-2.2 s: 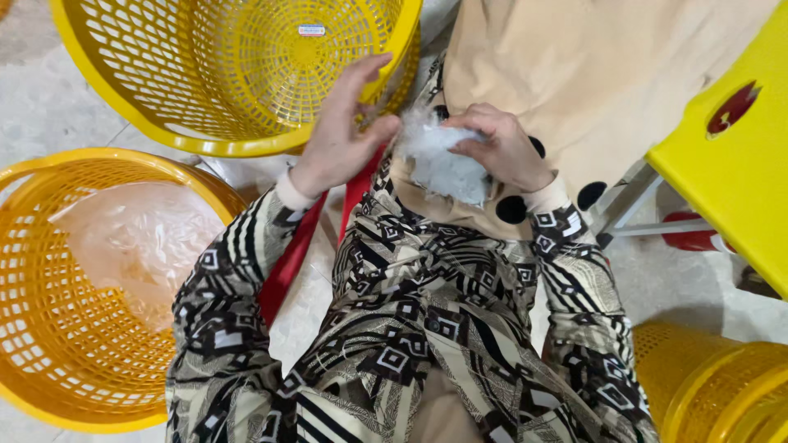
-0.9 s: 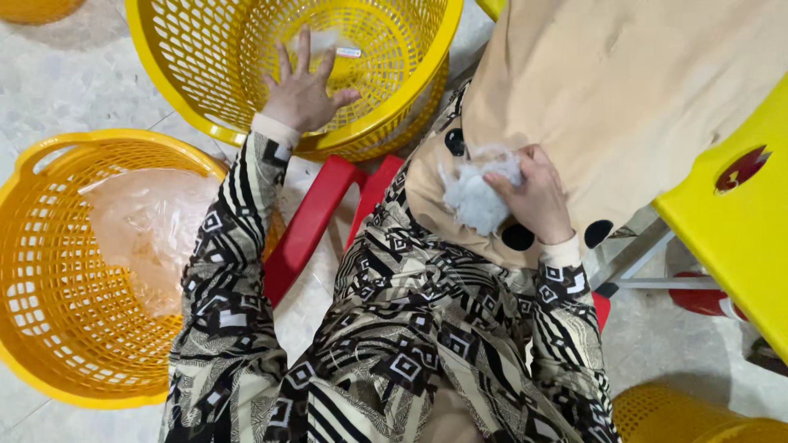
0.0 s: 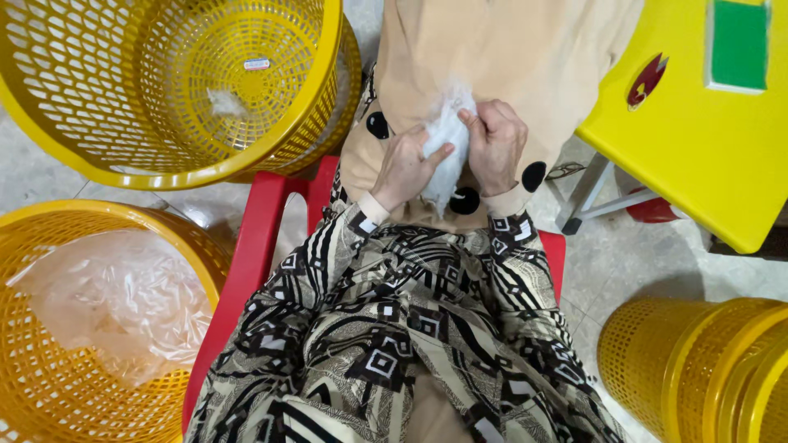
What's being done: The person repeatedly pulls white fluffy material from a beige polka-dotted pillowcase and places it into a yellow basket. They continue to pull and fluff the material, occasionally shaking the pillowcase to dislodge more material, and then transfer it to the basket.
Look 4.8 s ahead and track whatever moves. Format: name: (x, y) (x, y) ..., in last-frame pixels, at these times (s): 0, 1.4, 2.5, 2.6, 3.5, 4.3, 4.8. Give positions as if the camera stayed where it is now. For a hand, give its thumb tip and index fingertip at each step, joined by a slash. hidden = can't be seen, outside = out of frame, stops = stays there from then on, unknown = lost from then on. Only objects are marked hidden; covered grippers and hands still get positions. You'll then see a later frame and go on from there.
beige polka-dotted pillowcase: (492, 80) (535, 63) (493, 92) (500, 91) (498, 82) (516, 48) (523, 48)
wad of white fluffy stuffing: (446, 145) (433, 156) (425, 152) (437, 138) (441, 138) (422, 174) (428, 153)
small white stuffing tuft: hidden hidden hidden hidden hidden (240, 35) (303, 77)
left hand: (451, 147)/(445, 133) (446, 164)/(428, 143) (403, 109)/(395, 108) (418, 120)/(406, 103) (448, 137)/(426, 119) (411, 147)/(399, 129) (400, 134)/(392, 133)

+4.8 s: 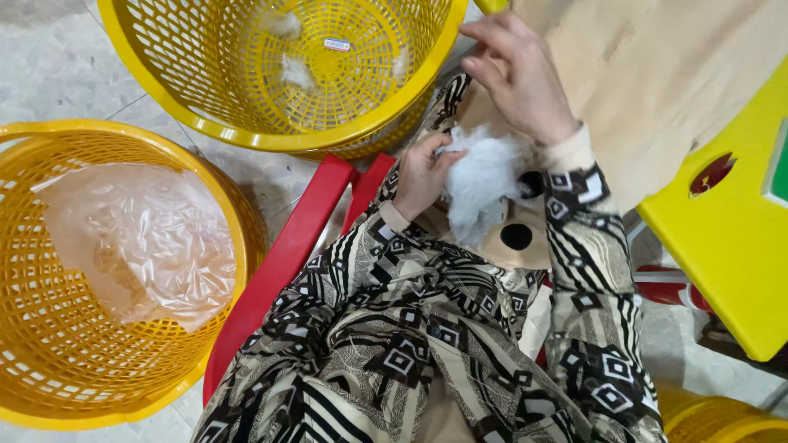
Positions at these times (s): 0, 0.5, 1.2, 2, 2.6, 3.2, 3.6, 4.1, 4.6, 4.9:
beige polka-dotted pillowcase: (603, 105) (574, 128) (560, 130) (566, 137) (570, 136) (577, 119) (590, 109) (594, 104) (588, 116) (570, 130)
wad of white fluffy stuffing: (480, 176) (489, 169) (457, 159) (507, 161) (508, 157) (519, 163) (529, 171) (507, 173) (488, 175) (490, 168)
small white stuffing tuft: hidden hidden hidden hidden hidden hidden hidden (354, 12) (312, 44) (312, 44)
left hand: (459, 151)/(451, 148) (486, 168)/(480, 132) (406, 75)/(413, 63) (449, 144)/(459, 108) (499, 177)/(508, 143) (501, 174)/(500, 149) (496, 178)/(499, 151) (502, 196)/(486, 146) (497, 184)/(475, 139) (498, 186)/(490, 135)
right hand: (469, 72)/(467, 35) (474, 182)/(485, 160) (479, 192)/(475, 177) (507, 174)/(524, 148) (508, 177)/(517, 177) (534, 183)/(536, 185) (574, 185)/(575, 186) (387, 67)/(388, 3) (479, 144)/(468, 109) (498, 177)/(499, 154)

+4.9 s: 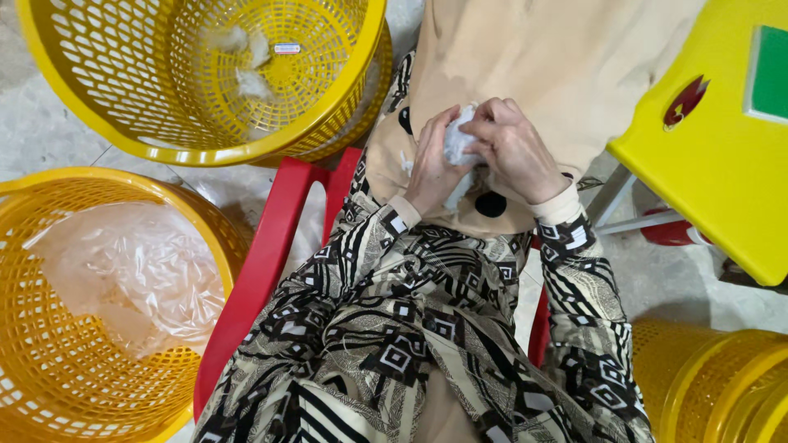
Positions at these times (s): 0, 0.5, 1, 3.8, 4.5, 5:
beige polka-dotted pillowcase: (536, 86) (535, 79) (539, 74) (529, 59) (521, 96) (517, 94)
wad of white fluffy stuffing: (461, 141) (483, 142) (487, 139) (430, 145) (438, 147) (437, 160)
left hand: (474, 159)/(455, 108) (471, 152)/(487, 130) (476, 146)/(492, 126) (259, 42)/(232, 19) (422, 135)/(429, 123) (214, 10)/(203, 14)
right hand: (466, 150)/(462, 126) (490, 126)/(496, 130) (487, 131)/(494, 137) outside (435, 162)/(457, 104) (447, 176)/(457, 120)

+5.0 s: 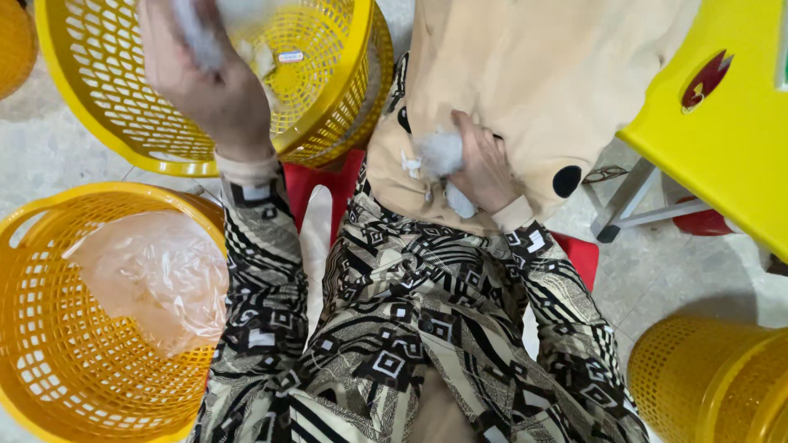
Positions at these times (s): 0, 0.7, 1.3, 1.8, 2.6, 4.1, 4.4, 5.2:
beige polka-dotted pillowcase: (523, 86) (522, 91) (511, 81) (514, 72) (554, 28) (520, 95) (526, 96) (528, 94)
wad of white fluffy stuffing: (443, 158) (459, 151) (461, 174) (453, 164) (491, 146) (467, 165) (471, 152) (463, 159)
left hand: (211, 22)/(201, 27) (465, 190)/(452, 87) (428, 179)/(451, 154) (461, 179)/(442, 122) (445, 165)/(435, 129) (284, 70)/(224, 16) (418, 179)/(427, 163) (291, 69)/(241, 25)
right hand: (454, 174)/(462, 117) (461, 165)/(487, 108) (574, 112)/(569, 132) (473, 138)/(468, 131) (268, 116)/(260, 40) (473, 171)/(501, 128) (481, 164)/(506, 121) (477, 164)/(492, 141)

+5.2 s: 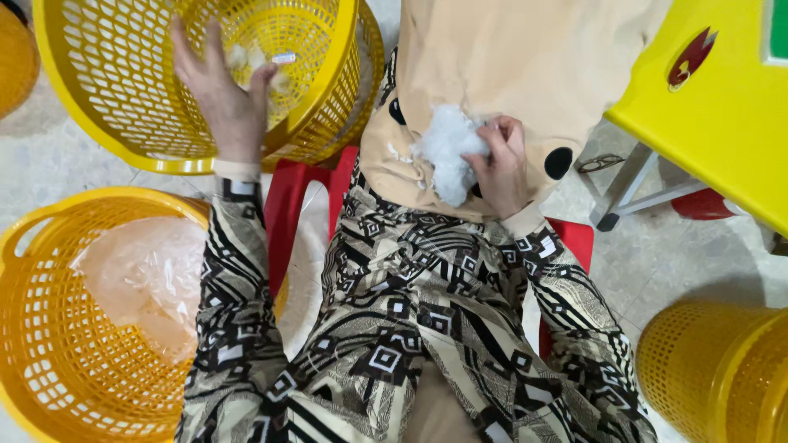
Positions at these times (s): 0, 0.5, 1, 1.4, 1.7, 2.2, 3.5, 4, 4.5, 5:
beige polka-dotted pillowcase: (511, 80) (495, 72) (498, 76) (492, 73) (499, 70) (505, 76) (419, 24) (419, 24) (471, 73) (478, 70)
wad of white fluffy stuffing: (449, 148) (464, 149) (475, 140) (467, 151) (471, 149) (465, 152) (399, 141) (399, 141) (420, 139) (438, 118)
left hand: (272, 66)/(219, 23) (469, 151)/(465, 127) (476, 159)/(465, 126) (466, 152)/(462, 125) (471, 151)/(460, 123) (454, 145)/(453, 114) (246, 119)/(187, 55) (167, 41)/(113, 34) (424, 172)/(415, 105) (442, 148)/(436, 80)
right hand: (464, 153)/(477, 129) (473, 141)/(475, 142) (472, 153)/(484, 129) (482, 151)/(474, 144) (483, 146)/(479, 144) (569, 140)/(565, 138) outside (356, 37)/outside (454, 148)/(446, 128) (453, 135)/(454, 102)

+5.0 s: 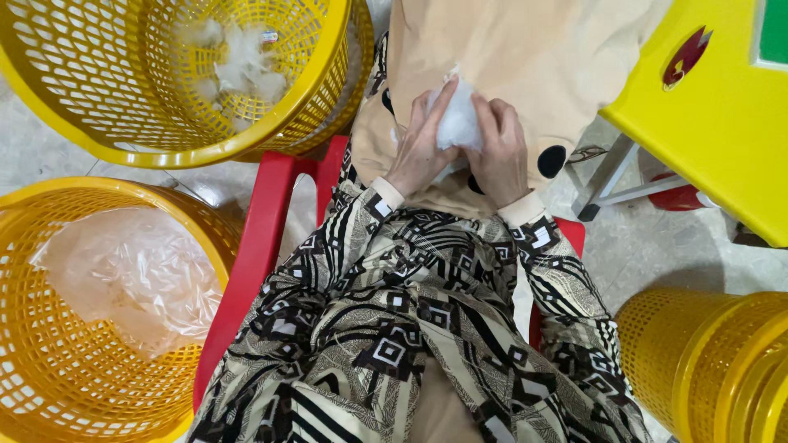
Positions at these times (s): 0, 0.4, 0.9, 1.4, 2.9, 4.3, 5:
beige polka-dotted pillowcase: (505, 74) (500, 74) (497, 71) (497, 71) (478, 19) (493, 73) (503, 87)
wad of white fluffy stuffing: (457, 121) (459, 126) (466, 134) (469, 139) (399, 141) (431, 131) (443, 135)
left hand: (455, 150)/(453, 80) (451, 135)/(460, 112) (442, 136)/(449, 130) (452, 138)/(451, 130) unknown
right hand: (469, 137)/(472, 104) (457, 152)/(461, 150) (488, 161)/(494, 162) (546, 159)/(547, 166) (397, 14)/(395, 3) (447, 136)/(448, 77) (455, 138)/(446, 134)

